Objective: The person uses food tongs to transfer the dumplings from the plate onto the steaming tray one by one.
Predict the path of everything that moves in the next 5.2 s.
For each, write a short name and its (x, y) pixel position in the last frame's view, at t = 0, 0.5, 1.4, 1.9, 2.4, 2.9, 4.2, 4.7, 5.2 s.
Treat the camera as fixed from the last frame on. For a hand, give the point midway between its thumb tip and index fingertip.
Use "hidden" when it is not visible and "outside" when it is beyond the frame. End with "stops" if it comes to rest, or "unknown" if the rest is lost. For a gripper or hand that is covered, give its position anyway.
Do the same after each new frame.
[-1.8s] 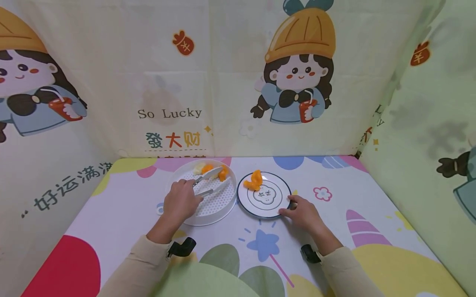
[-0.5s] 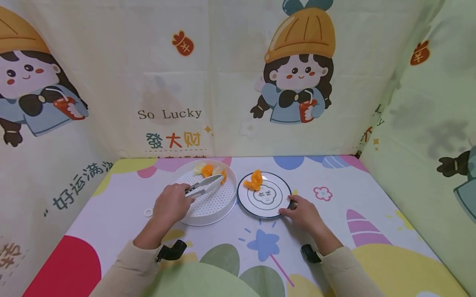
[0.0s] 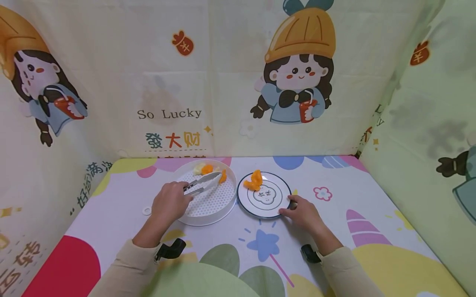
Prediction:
metal food tongs: (202, 184) (208, 182) (235, 188) (242, 190) (246, 194) (245, 191) (246, 190) (245, 195) (244, 199)
orange dumpling: (251, 186) (251, 186) (251, 186) (251, 186) (254, 189) (252, 187) (262, 194) (261, 194) (257, 196)
left hand: (187, 193) (193, 192) (222, 197) (228, 200) (232, 205) (230, 201) (232, 200) (230, 205) (230, 210)

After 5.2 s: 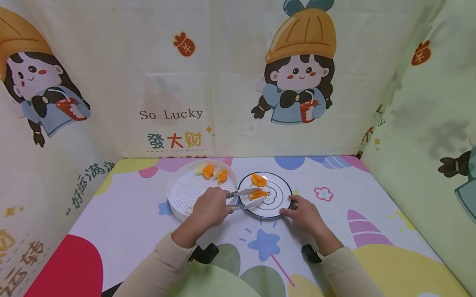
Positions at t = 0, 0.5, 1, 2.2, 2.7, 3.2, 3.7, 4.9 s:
metal food tongs: (244, 199) (234, 190) (209, 180) (213, 183) (226, 182) (242, 186) (247, 184) (250, 187)
orange dumpling: (257, 196) (251, 183) (228, 170) (225, 179) (229, 182) stops
left hand: (230, 210) (222, 198) (198, 189) (199, 193) (215, 190) (231, 195) (235, 192) (235, 196)

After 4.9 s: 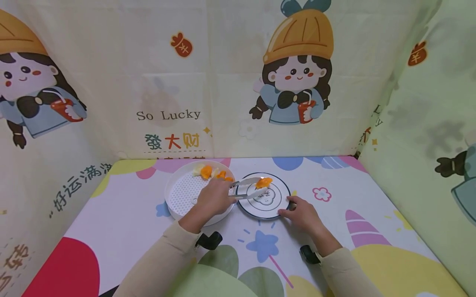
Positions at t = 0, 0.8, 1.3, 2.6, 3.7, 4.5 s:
metal food tongs: (248, 188) (227, 184) (202, 185) (183, 189) (182, 186) (209, 195)
orange dumpling: (263, 183) (250, 174) (227, 172) (205, 179) (203, 186) (203, 186)
left hand: (233, 197) (213, 193) (188, 194) (166, 200) (168, 196) (194, 204)

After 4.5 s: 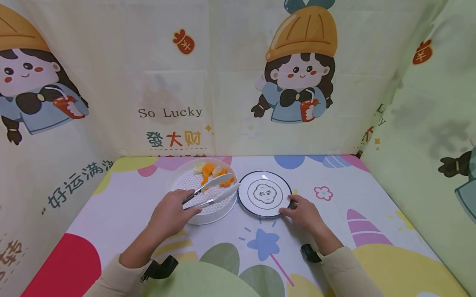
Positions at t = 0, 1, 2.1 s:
metal food tongs: (210, 193) (242, 213) (247, 215)
left hand: (195, 202) (227, 228) (232, 236)

